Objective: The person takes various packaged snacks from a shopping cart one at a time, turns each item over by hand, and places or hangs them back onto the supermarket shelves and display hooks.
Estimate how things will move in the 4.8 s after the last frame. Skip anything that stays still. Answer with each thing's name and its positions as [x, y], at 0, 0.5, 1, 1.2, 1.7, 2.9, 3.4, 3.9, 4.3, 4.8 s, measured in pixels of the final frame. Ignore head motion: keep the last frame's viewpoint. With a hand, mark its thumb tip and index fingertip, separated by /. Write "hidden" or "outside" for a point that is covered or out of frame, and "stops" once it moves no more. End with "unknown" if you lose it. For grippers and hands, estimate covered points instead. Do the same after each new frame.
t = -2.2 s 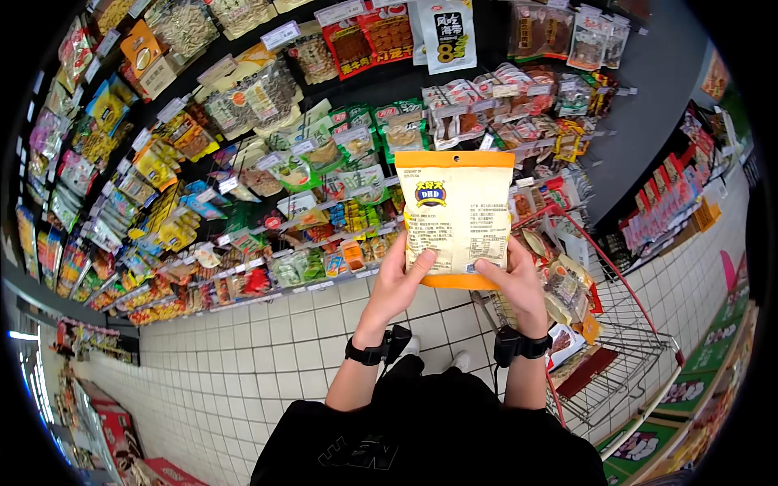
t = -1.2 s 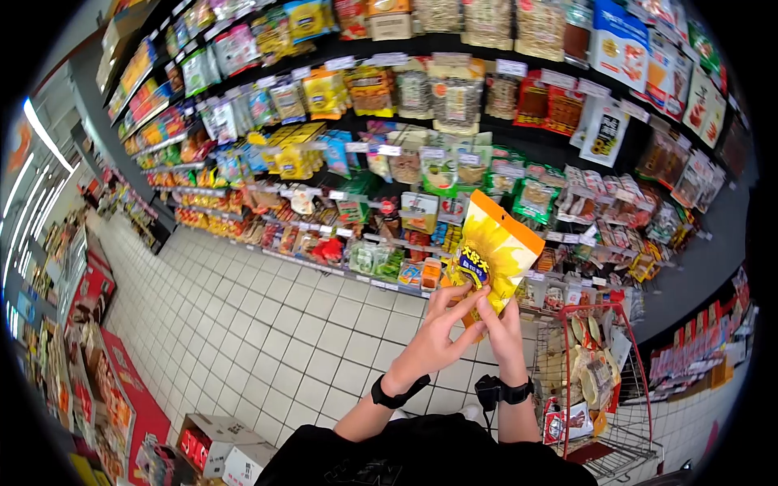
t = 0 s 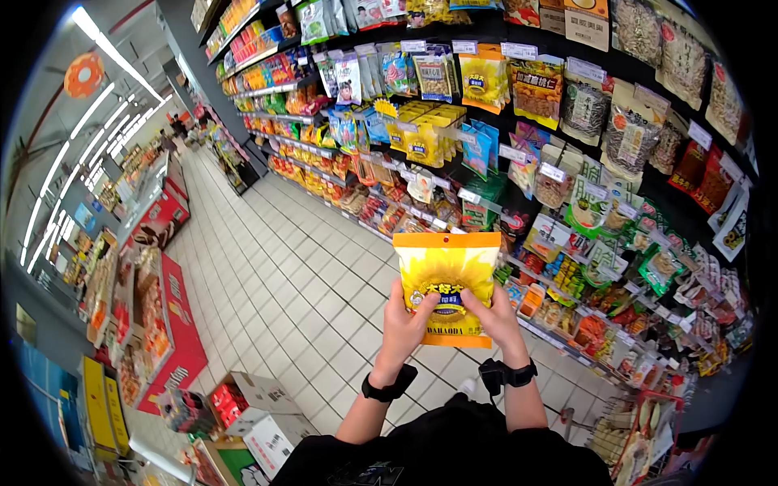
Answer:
yellow sunflower seed bag with orange edges: [446, 289] [464, 219] [443, 159] [427, 142] [455, 118] [472, 79] [470, 76] [472, 75] stops
price tag holder marked 8.50: [464, 47] [464, 47] [464, 47] [464, 47] [464, 47] [461, 33] [462, 31] [463, 33] [462, 33] [464, 42]
left hand: [435, 292]/[423, 276] [456, 210]/[445, 201] [415, 142]/[418, 140] [396, 124]/[403, 125] [412, 102]/[417, 104] [438, 30]/[442, 21] [437, 31]/[442, 20] [439, 33]/[443, 21] [439, 34]/[443, 23] [444, 49]/[448, 41]
right hand: [462, 292]/[460, 276] [477, 210]/[473, 213] [445, 144]/[446, 148] [424, 125]/[426, 130] [447, 100]/[451, 105] [470, 63]/[472, 66] [466, 59]/[469, 62] [467, 57]/[470, 62] [469, 59]/[472, 63] [473, 69]/[477, 73]

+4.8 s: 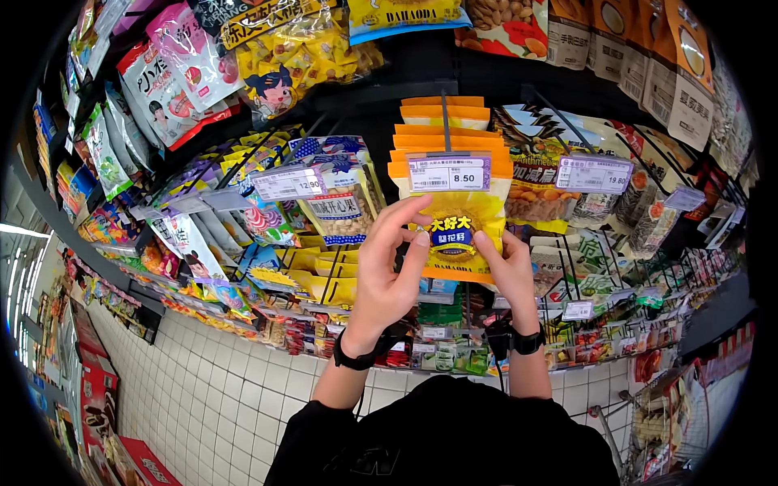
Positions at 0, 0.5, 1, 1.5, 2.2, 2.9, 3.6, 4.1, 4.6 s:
left hand: [425, 235]/[429, 198] [418, 257]/[398, 228] [407, 279]/[404, 269] [610, 382]/[599, 398] [672, 459]/[673, 457] unknown
right hand: [479, 233]/[475, 226] [480, 252]/[472, 255] [526, 307]/[522, 304] [645, 404]/[637, 411] unknown

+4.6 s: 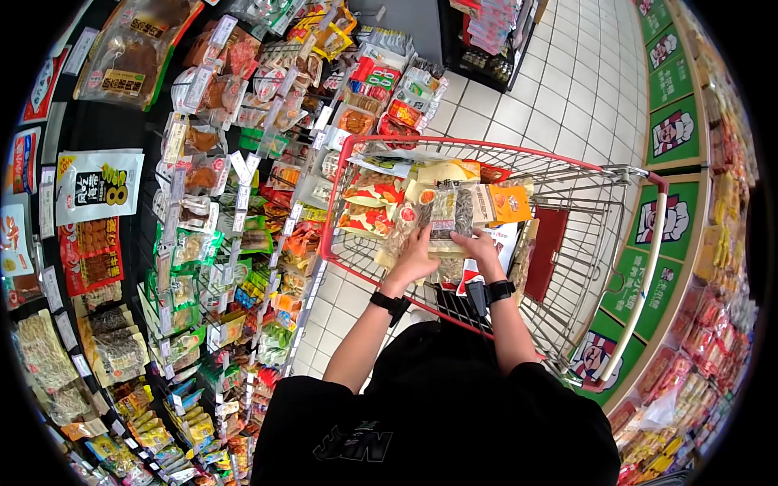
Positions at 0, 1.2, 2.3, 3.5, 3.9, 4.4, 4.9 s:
clear and cream sunflower seed bag: [445, 211] [301, 323] [258, 440] [378, 454] [350, 479] outside outside
left hand: [439, 255]/[427, 221] [306, 434]/[286, 451] outside outside outside outside outside
right hand: [453, 230]/[464, 228] [319, 465]/[322, 438] outside outside outside outside outside

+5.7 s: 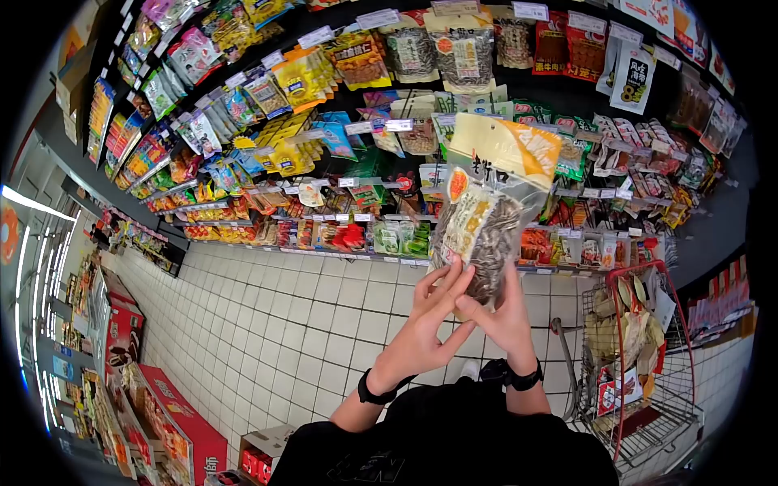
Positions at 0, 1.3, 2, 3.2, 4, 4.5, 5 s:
clear and cream sunflower seed bag: [491, 209] [464, 92] [476, 75] [465, 67] [465, 63] [465, 61] [467, 52]
left hand: [468, 321]/[474, 267] [427, 98]/[419, 83] [446, 9]/outside [436, 2]/outside [438, 7]/outside [436, 18]/[434, 2] [406, 61]/[410, 60]
right hand: [463, 292]/[490, 241] [466, 107]/[479, 99] [497, 85]/[506, 80] [486, 75]/[498, 69] [483, 68]/[492, 63] [482, 72]/[490, 71] [493, 84]/[496, 86]

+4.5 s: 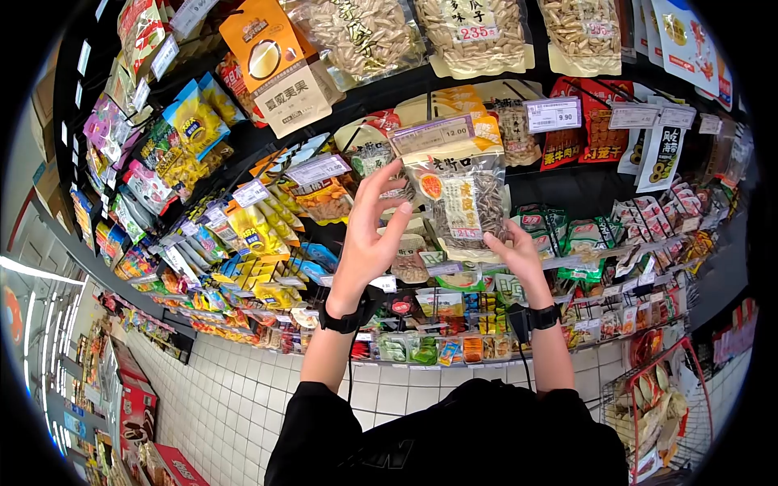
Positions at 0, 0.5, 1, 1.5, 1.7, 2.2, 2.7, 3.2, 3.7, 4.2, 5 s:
orange and tan almond pouch: hidden hidden hidden [668, 434] [668, 434] [668, 434] [668, 434] [675, 426] [667, 427] [674, 429] [702, 423]
left hand: [408, 202]/[400, 161] [372, 269]/[379, 262] [409, 322]/[410, 326] [512, 371]/[514, 376] [584, 412]/[585, 411] [654, 464]/[656, 459] [690, 442]/[688, 441] [692, 414]/[696, 405] [687, 409]/[690, 401] [696, 408]/[696, 405] unknown
right hand: [486, 234]/[495, 217] [500, 248]/[504, 240] [512, 314]/[510, 309] [567, 381]/[563, 378] [614, 421]/[609, 420] [662, 475]/[662, 475] unknown

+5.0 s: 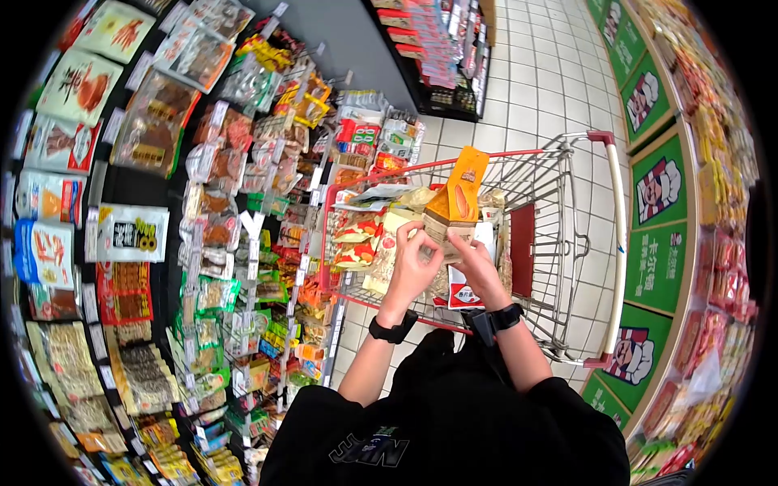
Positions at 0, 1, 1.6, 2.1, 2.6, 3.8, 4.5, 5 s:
orange and tan almond pouch: [457, 203] [297, 352] [251, 403] [237, 399] [240, 393] outside outside [210, 483]
left hand: [439, 249]/[431, 246] [268, 440]/[248, 415] [262, 481]/[240, 460] [250, 467]/[233, 451] [250, 455]/[235, 444] outside outside outside
right hand: [453, 230]/[456, 232] [309, 412]/[298, 389] [269, 442]/[262, 439] [247, 452]/[241, 430] [245, 433]/[240, 418] outside outside outside

